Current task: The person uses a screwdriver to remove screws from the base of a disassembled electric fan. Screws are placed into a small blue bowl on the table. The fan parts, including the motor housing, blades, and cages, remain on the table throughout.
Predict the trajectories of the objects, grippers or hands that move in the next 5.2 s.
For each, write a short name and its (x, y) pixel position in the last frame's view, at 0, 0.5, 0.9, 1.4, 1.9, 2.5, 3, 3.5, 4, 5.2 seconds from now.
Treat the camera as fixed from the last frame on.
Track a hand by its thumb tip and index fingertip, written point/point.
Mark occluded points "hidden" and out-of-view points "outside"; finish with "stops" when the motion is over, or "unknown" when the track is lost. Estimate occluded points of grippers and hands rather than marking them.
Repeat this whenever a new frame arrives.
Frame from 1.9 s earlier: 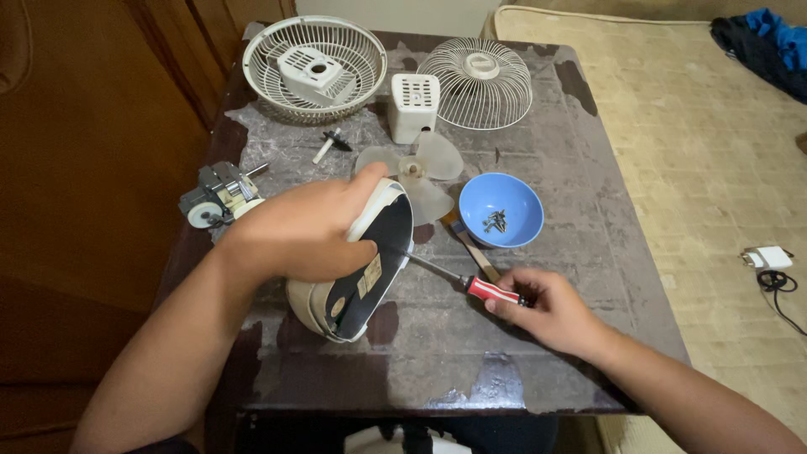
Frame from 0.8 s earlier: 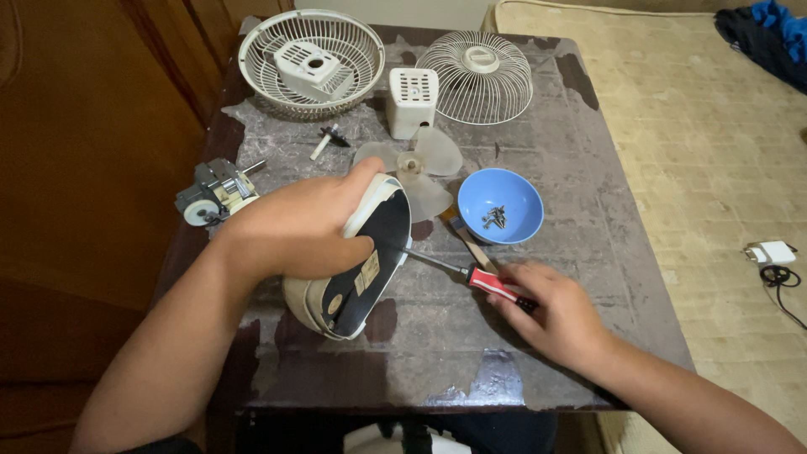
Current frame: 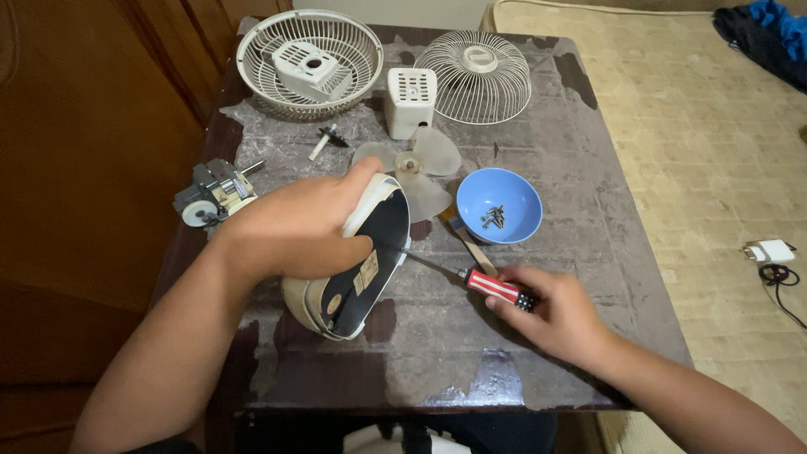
right hand: (495, 305)/(498, 283) (497, 314)/(501, 290) (493, 310)/(496, 295) (499, 311)/(501, 289) (506, 278)/(505, 292) (497, 300)/(497, 295) (497, 304)/(501, 283) (492, 309)/(496, 286) (495, 306)/(489, 291) (492, 293)/(490, 306)

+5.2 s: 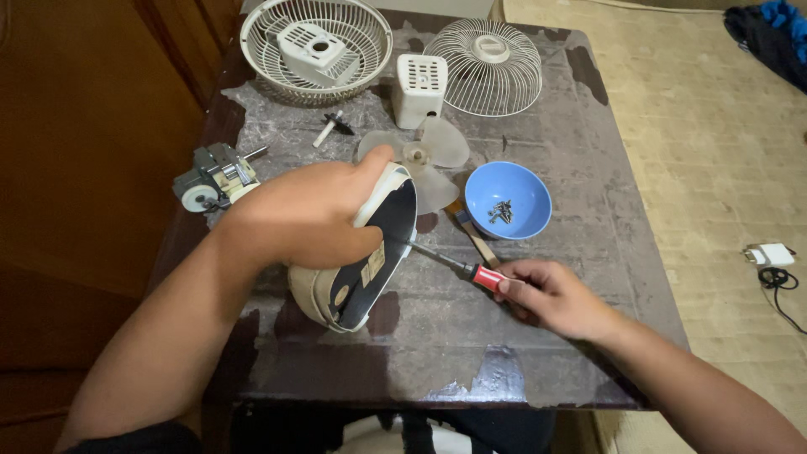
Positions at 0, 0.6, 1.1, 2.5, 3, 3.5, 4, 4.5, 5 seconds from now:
right hand: (496, 286)/(493, 299) (500, 299)/(501, 277) (497, 314)/(506, 286) (501, 300)/(506, 272) (496, 303)/(507, 274) (496, 298)/(498, 271) (497, 287)/(494, 291) (496, 304)/(499, 275) (493, 296)/(492, 299)

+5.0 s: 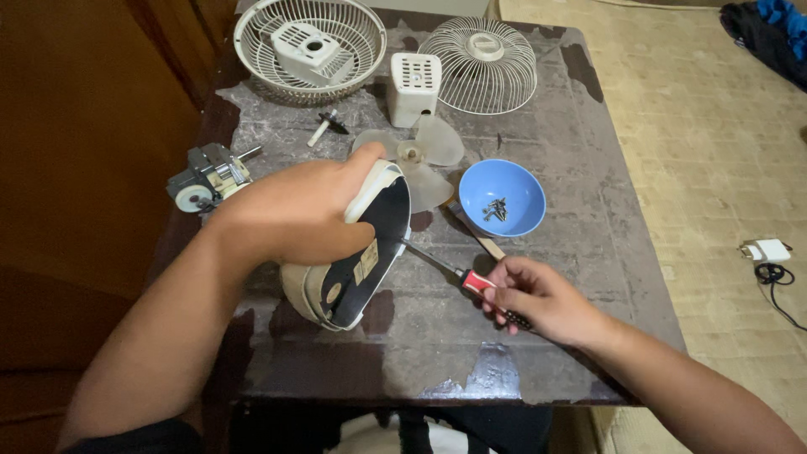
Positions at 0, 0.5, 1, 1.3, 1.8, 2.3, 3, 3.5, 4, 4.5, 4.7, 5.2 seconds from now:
flag-patterned screwdriver: (474, 282) (474, 282) (487, 285) (545, 233) (567, 201) (568, 199) (570, 200) (565, 200) (564, 198) (567, 196) (564, 199) (581, 198)
cream fan base with neck and motor: (348, 246) (347, 246) (345, 249) (345, 248) (368, 223) (371, 217) (367, 233) (356, 232) stops
left hand: (365, 235)/(377, 156) (368, 236)/(379, 155) (368, 238)/(377, 162) (374, 236)/(384, 158) (393, 212)/(397, 144) (391, 207)/(382, 121) (400, 214)/(381, 128) (486, 363)/(499, 318) (489, 311)/(494, 301) (485, 307)/(488, 298) (486, 305)/(488, 294) (480, 297)/(480, 271)
right hand: (489, 293)/(488, 296) (486, 309)/(482, 292) (525, 315)/(495, 277) (580, 257)/(578, 227) (614, 189)/(623, 175) (611, 190)/(623, 175) (615, 190)/(625, 174) (607, 191)/(619, 174) (604, 190)/(617, 173) (614, 187)/(623, 173) (609, 189)/(618, 173) (643, 190)/(652, 169)

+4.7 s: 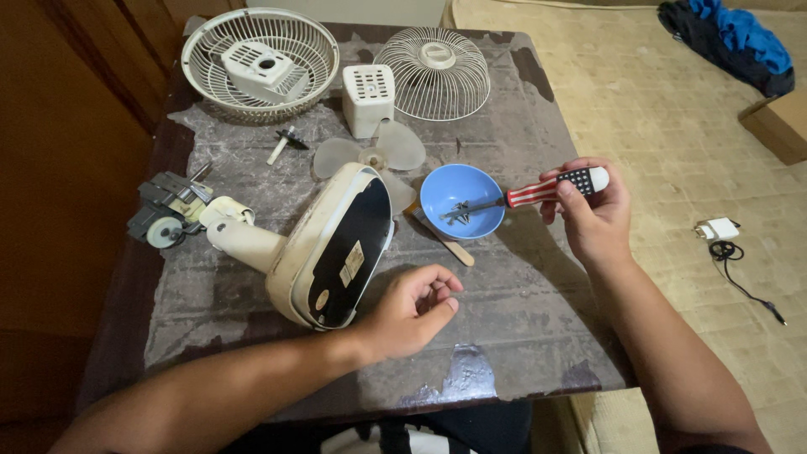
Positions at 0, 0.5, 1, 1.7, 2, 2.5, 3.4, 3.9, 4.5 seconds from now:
flag-patterned screwdriver: (523, 197) (538, 195) (530, 222) (528, 225) (528, 227) (528, 229) (526, 226) (523, 231) (538, 242)
small metal screw: hidden (446, 217) (429, 265) (431, 267) (431, 265) (430, 262) (431, 261) (428, 270) (442, 272)
left hand: (458, 307)/(459, 296) (451, 300)/(449, 274) (442, 278)/(444, 260) (436, 269)/(436, 264) (429, 265)/(428, 260) (432, 264)/(428, 259) (434, 269)/(429, 262) (438, 277)/(432, 272) (448, 281)/(443, 275)
right hand: (564, 184)/(571, 168) (594, 184)/(600, 163) (586, 203)/(579, 182) (584, 204)/(579, 188) (585, 210)/(583, 190) (586, 211)/(582, 191) (583, 199)/(578, 187) (572, 199)/(562, 204) (596, 223)/(586, 222)

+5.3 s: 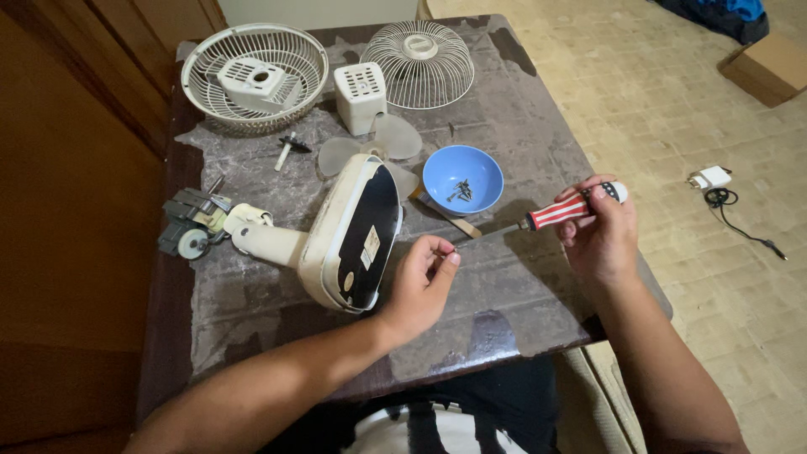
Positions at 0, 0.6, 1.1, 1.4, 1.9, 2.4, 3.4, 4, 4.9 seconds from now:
flag-patterned screwdriver: (542, 218) (543, 220) (542, 219) (543, 220) (541, 221) (542, 220) (553, 236) (531, 255) (466, 317)
small metal screw: (450, 252) (450, 251) (449, 251) (451, 251) (449, 252) (452, 251) (456, 255) (434, 247) (367, 308)
left hand: (457, 260)/(452, 254) (456, 258)/(452, 254) (455, 257)/(452, 254) (454, 259)/(451, 254) (454, 257)/(451, 253) (454, 259)/(451, 254) (455, 261)/(454, 256) (436, 252)/(438, 249) (402, 321)/(413, 312)
right hand: (599, 190)/(592, 185) (600, 191)/(594, 184) (596, 190)/(590, 185) (599, 191)/(593, 184) (598, 192)/(591, 184) (600, 191)/(592, 184) (611, 240)/(599, 213) (574, 276)/(557, 250) (508, 323)/(492, 309)

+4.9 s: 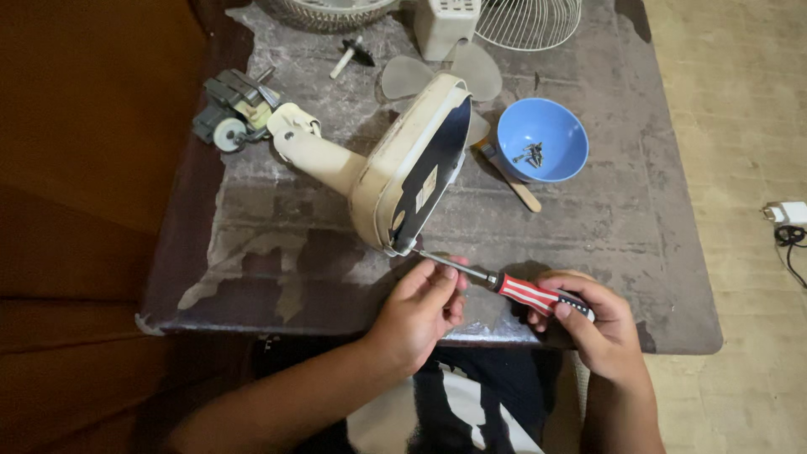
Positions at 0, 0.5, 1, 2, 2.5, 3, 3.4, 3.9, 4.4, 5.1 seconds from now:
flag-patterned screwdriver: (513, 288) (506, 289) (502, 290) (507, 285) (506, 291) (504, 295) (505, 291) (501, 291) (498, 299) (503, 290)
cream fan base with neck and motor: (398, 166) (398, 166) (398, 166) (401, 168) (402, 169) (404, 175) (407, 177) (404, 183) stops
left hand: (449, 273)/(460, 267) (446, 271)/(458, 266) (472, 360)/(463, 333) (402, 257)/(375, 185) (401, 258)/(375, 185) (401, 261)/(381, 183) (402, 262)/(380, 193) (402, 261)/(382, 187) (398, 261)/(380, 187) (401, 262)/(376, 184)
right hand: (559, 306)/(545, 287) (550, 306)/(537, 288) (529, 324)/(548, 297) (544, 329)/(572, 293) (543, 328)/(564, 304) (542, 324)/(551, 298) (536, 327)/(562, 294) (533, 326)/(552, 301) (520, 332)/(533, 307) (537, 306)/(537, 294)

